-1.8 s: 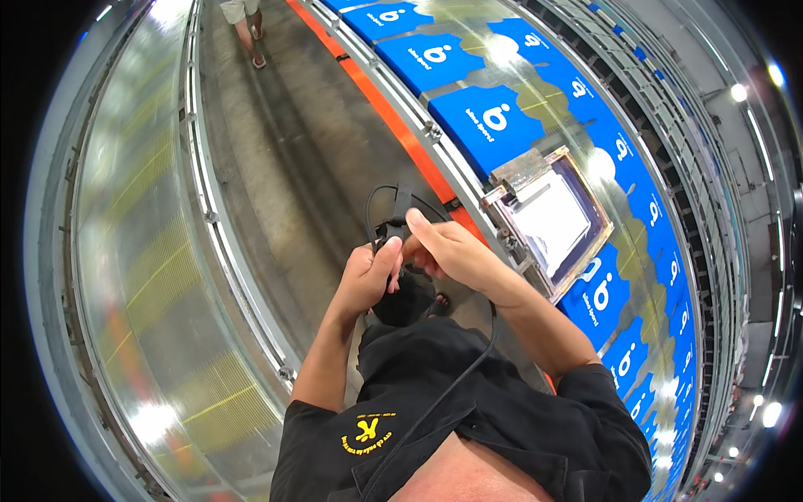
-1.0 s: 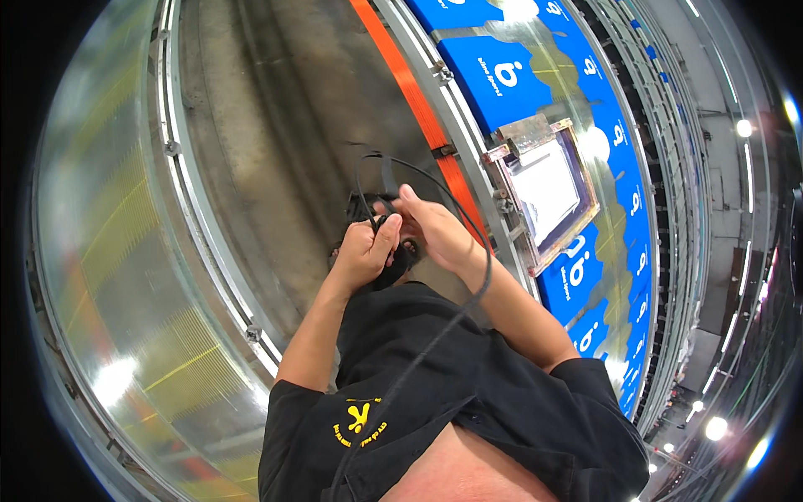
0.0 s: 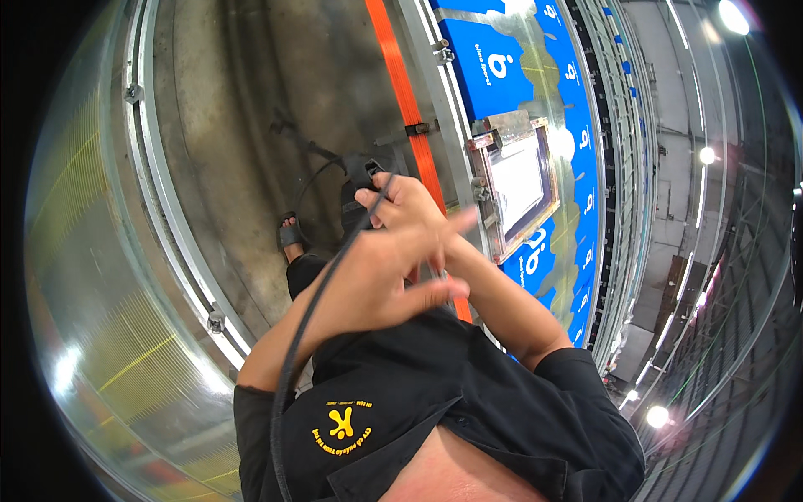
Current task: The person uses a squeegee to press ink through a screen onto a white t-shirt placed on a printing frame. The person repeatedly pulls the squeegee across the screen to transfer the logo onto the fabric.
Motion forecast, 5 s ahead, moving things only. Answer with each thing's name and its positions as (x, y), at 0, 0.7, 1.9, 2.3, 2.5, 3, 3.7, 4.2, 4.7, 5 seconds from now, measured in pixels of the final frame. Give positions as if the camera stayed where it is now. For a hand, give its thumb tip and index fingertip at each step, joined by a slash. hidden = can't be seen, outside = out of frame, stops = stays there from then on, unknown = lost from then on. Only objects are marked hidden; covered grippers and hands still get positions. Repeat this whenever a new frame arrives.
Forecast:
black waist pouch with strap: (361, 195) (355, 293) (334, 129) hidden hidden hidden hidden hidden hidden hidden
left hand: (452, 293)/(454, 229) outside (318, 102)/(315, 119) (268, 115)/(261, 129) (279, 92)/(269, 107) (277, 71)/(266, 87) (276, 92)/(268, 109) (306, 114)/(301, 132) (310, 164)/(293, 143) (319, 157)/(313, 162)
right hand: (361, 197)/(371, 210) (392, 228)/(390, 250) (368, 320)/(359, 321) (282, 299)/(272, 301) (261, 282)/(251, 283) (247, 251)/(237, 250) (337, 333)/(324, 329) (453, 290)/(439, 288) (454, 280)/(449, 280) (460, 286)/(448, 275)

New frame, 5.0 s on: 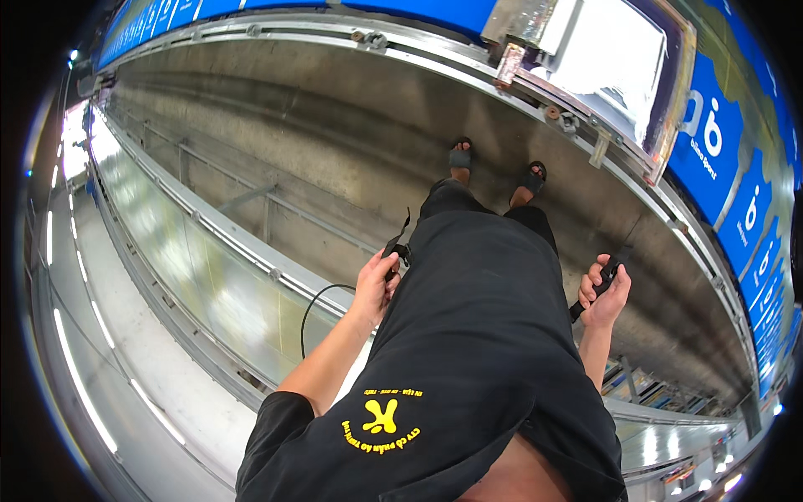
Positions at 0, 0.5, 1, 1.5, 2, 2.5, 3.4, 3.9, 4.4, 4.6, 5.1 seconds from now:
left hand: (393, 252)/(396, 253) (385, 238)/(395, 234) (399, 244)/(402, 234) (417, 233)/(421, 219) (395, 226)/(383, 215) (385, 217)/(386, 208) (396, 221)/(402, 215) (384, 213)/(380, 208) (392, 201)/(400, 220) (441, 210)/(431, 230) (435, 205)/(428, 221)
right hand: (622, 265)/(603, 257) (602, 240)/(588, 242) (587, 206)/(580, 206) (501, 224)/(504, 221) (608, 199)/(588, 197) (566, 201)/(551, 202) (553, 204)/(539, 204) (565, 210)/(553, 209) (584, 212)/(575, 211) (516, 226)/(519, 222) (617, 206)/(587, 206)

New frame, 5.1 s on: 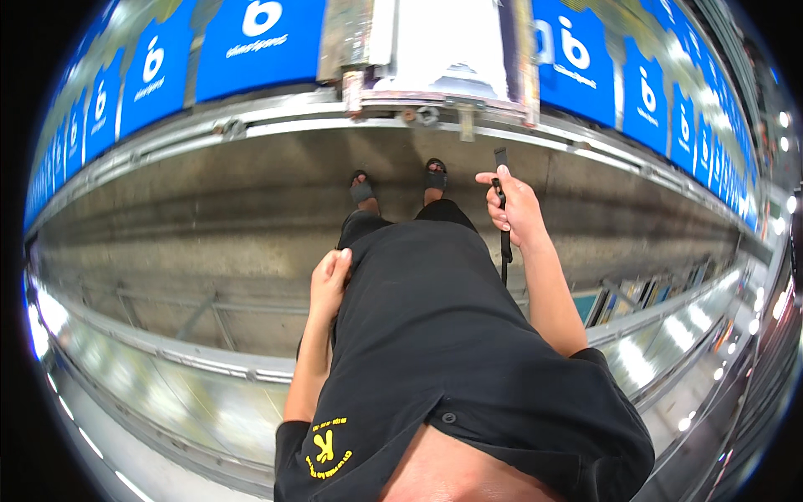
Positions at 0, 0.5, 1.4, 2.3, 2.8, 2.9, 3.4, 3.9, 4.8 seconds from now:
left hand: (346, 250)/(349, 267) (375, 246)/(374, 252) (397, 243)/(397, 228) (391, 252)/(394, 244) (387, 244)/(388, 238) (387, 245)/(388, 238) (393, 254)/(398, 245) (406, 245)/(410, 236) (406, 239)/(410, 230)
right hand: (503, 165)/(478, 180) (408, 207)/(413, 230) (378, 205)/(388, 226) (550, 212)/(535, 238) (469, 273)/(465, 266) (469, 270)/(463, 264) (469, 267)/(469, 265) (482, 264)/(484, 260) (483, 255)/(482, 252)

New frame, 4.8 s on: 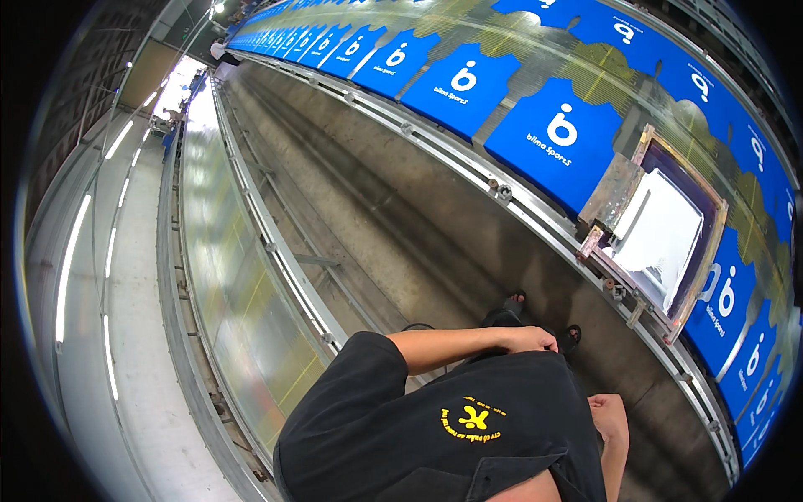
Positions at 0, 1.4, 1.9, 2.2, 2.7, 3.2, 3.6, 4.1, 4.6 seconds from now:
left hand: (550, 360)/(554, 357) (547, 369)/(545, 367) (548, 364)/(543, 362) (549, 363)/(546, 360) (542, 362)/(543, 358) (535, 365)/(537, 363) (524, 368)/(529, 364) (528, 366)/(530, 365) (535, 362)/(535, 362)
right hand: (580, 408)/(580, 406) (576, 413)/(576, 413) (577, 409)/(576, 406) (579, 403)/(580, 405) (571, 400)/(574, 401) (576, 387)/(574, 393) (570, 392)/(566, 392) (552, 381)/(550, 379) (565, 388)/(563, 389)

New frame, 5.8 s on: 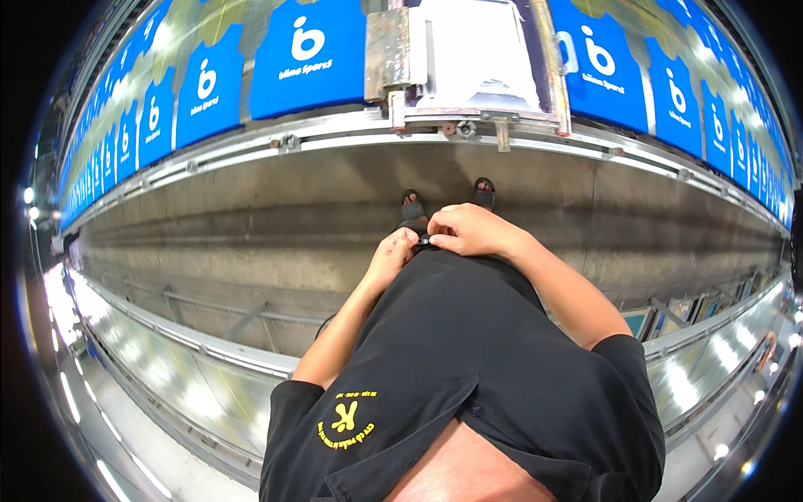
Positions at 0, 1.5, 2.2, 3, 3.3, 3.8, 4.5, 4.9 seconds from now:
screen printing frame: (477, 56) (477, 56) (477, 56) (477, 56) (477, 56) (477, 56) (475, 51) (561, 25)
squeegee: (394, 53) (394, 53) (394, 53) (394, 53) (394, 53) (394, 53) (390, 51) (504, 24)
left hand: (411, 236)/(414, 245) (379, 217)/(428, 230) (370, 214)/(411, 225) (384, 264)/(385, 256) (380, 261)/(382, 250) (348, 165)/(359, 169) (363, 59)/(379, 78) (467, 28)/(478, 47)
right hand: (434, 246)/(436, 239) (425, 257)/(418, 256) (420, 259)/(411, 258) (475, 244)/(479, 242) (475, 257)/(468, 247) (571, 178)/(564, 176) (562, 45)/(564, 49) (664, 53)/(666, 55)

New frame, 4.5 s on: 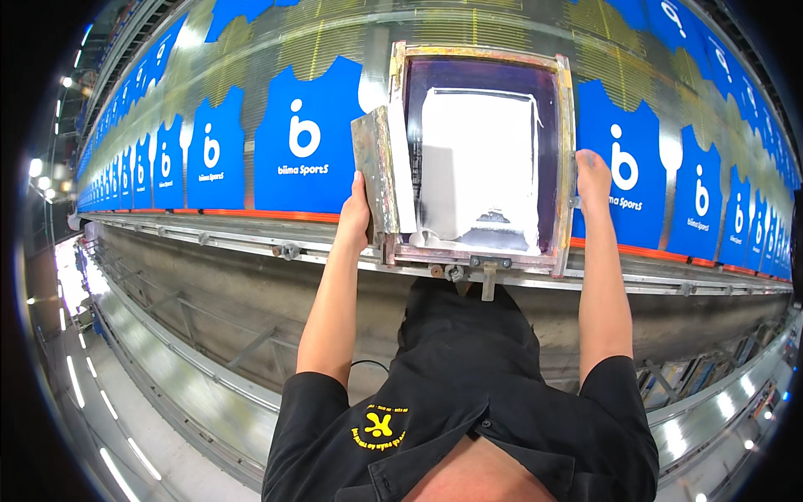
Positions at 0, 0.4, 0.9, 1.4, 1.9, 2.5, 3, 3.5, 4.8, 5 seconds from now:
screen printing frame: (479, 161) (579, 147) (642, 174) (623, 171) (618, 158) (616, 154) (588, 150) (593, 154) (627, 134) (627, 134)
squeegee: (381, 171) (504, 175) (589, 191) (571, 196) (565, 193) (601, 217) (734, 212) (691, 48) (643, 370) (698, 249)
left hand: (356, 172)/(376, 183) (461, 173)/(475, 183) (552, 183)/(559, 191) (534, 193)/(542, 198) (524, 195)/(531, 200) (563, 261)/(531, 228) (657, 227)/(667, 187) (633, 34)/(624, 11) (548, 393)/(591, 355) (620, 252)/(613, 216)
right hand: (580, 151)/(582, 150) (695, 183)/(696, 178) (730, 244)/(731, 236) (715, 228)/(716, 222) (715, 219)/(717, 211) (703, 183)/(701, 172) (697, 180)/(700, 170) (698, 186)/(703, 182) (629, 384)/(646, 355) (683, 268)/(702, 232)

